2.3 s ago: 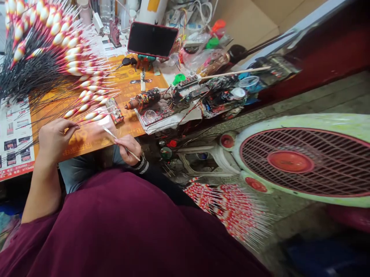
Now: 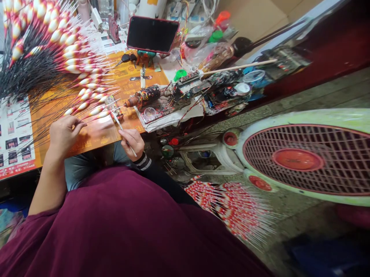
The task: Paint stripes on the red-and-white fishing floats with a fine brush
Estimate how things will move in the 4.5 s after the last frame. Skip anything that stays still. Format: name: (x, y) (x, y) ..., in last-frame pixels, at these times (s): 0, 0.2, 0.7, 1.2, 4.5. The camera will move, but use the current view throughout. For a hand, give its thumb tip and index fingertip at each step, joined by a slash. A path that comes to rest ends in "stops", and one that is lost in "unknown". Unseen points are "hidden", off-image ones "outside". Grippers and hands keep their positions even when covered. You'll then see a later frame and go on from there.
fine white-tipped paintbrush: (123, 134) (123, 133) (123, 133) (125, 135) (284, 110)
red-and-white fishing float: (103, 114) (103, 114) (103, 114) (103, 114) (91, 117)
left hand: (83, 123)/(81, 126) (83, 124)/(80, 127) (84, 124)/(81, 127) (86, 122)/(85, 125) (74, 127)/(71, 128)
right hand: (122, 140)/(117, 131) (122, 140)/(116, 132) (121, 140)/(116, 131) (125, 139)/(119, 133) (294, 103)/(275, 97)

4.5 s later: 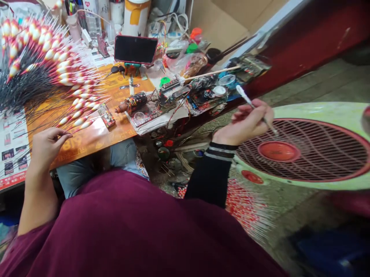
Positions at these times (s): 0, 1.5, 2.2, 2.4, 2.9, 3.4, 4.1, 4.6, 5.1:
fine white-tipped paintbrush: (256, 109) (117, 138) (116, 138) (117, 138) (117, 138) (118, 138) (120, 142) stops
red-and-white fishing float: (86, 125) (96, 121) (96, 121) (96, 120) (96, 121) (96, 120) hidden hidden hidden
left hand: (70, 135)/(68, 136) (80, 130)/(78, 133) (80, 130)/(79, 133) (80, 130)/(78, 133) (81, 130)/(78, 133) (82, 129)/(80, 131) (67, 124)/(67, 126) (72, 122)/(70, 123) (71, 132)/(70, 134)
right hand: (263, 103)/(247, 99) (116, 143)/(109, 136) (115, 143)/(109, 136) (117, 143)/(110, 136) (116, 144)/(110, 136) (117, 142)/(111, 135) (119, 145)/(113, 139) stops

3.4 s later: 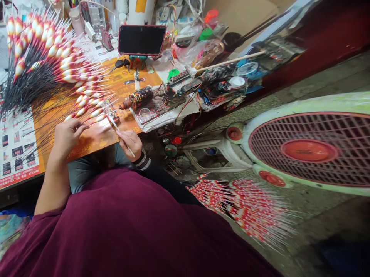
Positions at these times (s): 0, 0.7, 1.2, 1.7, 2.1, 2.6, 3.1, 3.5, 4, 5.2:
left hand: (86, 127)/(84, 129) (71, 122)/(71, 124) (76, 120)/(74, 121) (75, 130)/(74, 132) (75, 129)/(73, 132) (81, 129)/(79, 131) stops

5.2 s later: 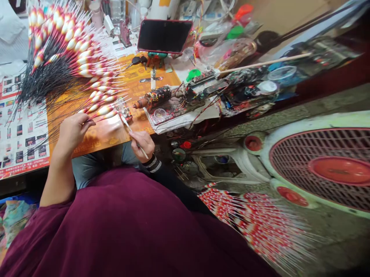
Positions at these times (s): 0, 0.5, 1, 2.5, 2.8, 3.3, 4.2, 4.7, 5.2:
fine white-tipped paintbrush: (134, 137) (133, 139) (134, 139) (139, 147) (137, 148) (135, 147) (135, 141) stops
small bunch of red-and-white floats: hidden (76, 113) (73, 116) hidden outside outside hidden hidden hidden
left hand: (91, 122)/(88, 126) (66, 123)/(67, 127) (67, 130)/(65, 131) outside outside outside (73, 128)/(73, 128) (82, 111)/(81, 107) (78, 102)/(74, 93)
right hand: (132, 140)/(126, 134) (132, 142)/(127, 136) (134, 143)/(128, 137) (135, 146)/(131, 144) (134, 145)/(128, 144) (132, 145)/(127, 144) (133, 142)/(127, 137) stops

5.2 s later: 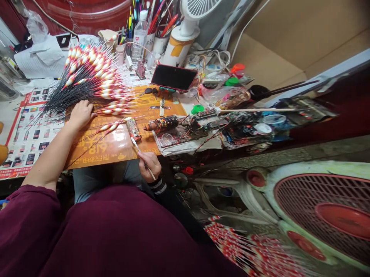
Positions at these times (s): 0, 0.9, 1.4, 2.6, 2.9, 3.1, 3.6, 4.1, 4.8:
fine white-tipped paintbrush: (143, 158) (144, 157) (144, 158) (144, 160) (144, 160) (144, 160) (147, 159) (150, 160) (154, 156)
red-and-white fishing float: hidden hidden hidden (102, 156) (102, 156) (102, 156) (102, 156) (96, 186) hidden
loose bunch of red-and-white floats: (114, 109) (115, 116) (110, 116) (112, 120) stops
left hand: (95, 115)/(94, 107) (93, 128)/(87, 124) (83, 130)/(85, 123) (93, 112)/(90, 106) (92, 110)/(90, 106) (89, 109)/(89, 109) (86, 110)/(77, 113) (79, 172)/(79, 173) (93, 134)/(93, 128)
right hand: (141, 159)/(137, 154) (141, 159)/(137, 153) (142, 160)/(138, 154) (142, 161)/(138, 156) (142, 161)/(138, 156) (143, 161)/(138, 156) (145, 162)/(141, 158) (149, 162)/(144, 159) (152, 157)/(148, 154)

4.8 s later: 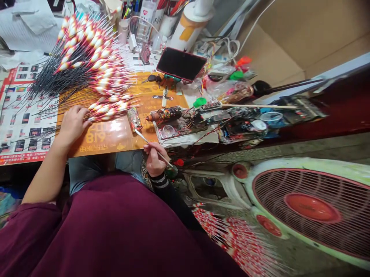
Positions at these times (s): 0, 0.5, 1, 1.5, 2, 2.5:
fine white-tipped paintbrush: (153, 148) (164, 149) (198, 156) (214, 155) (217, 156) (218, 157)
loose bunch of red-and-white floats: (109, 109) (109, 106) (109, 106) (109, 106) (111, 107) (100, 108)
left hand: (89, 122)/(89, 115) (85, 117)/(85, 117) (82, 119)/(82, 119) (81, 121)/(79, 123) (92, 115)/(85, 106) (81, 119)/(78, 111)
right hand: (152, 148)/(147, 145) (163, 150)/(157, 146) (196, 154)/(189, 148) (218, 156)/(208, 152) stops

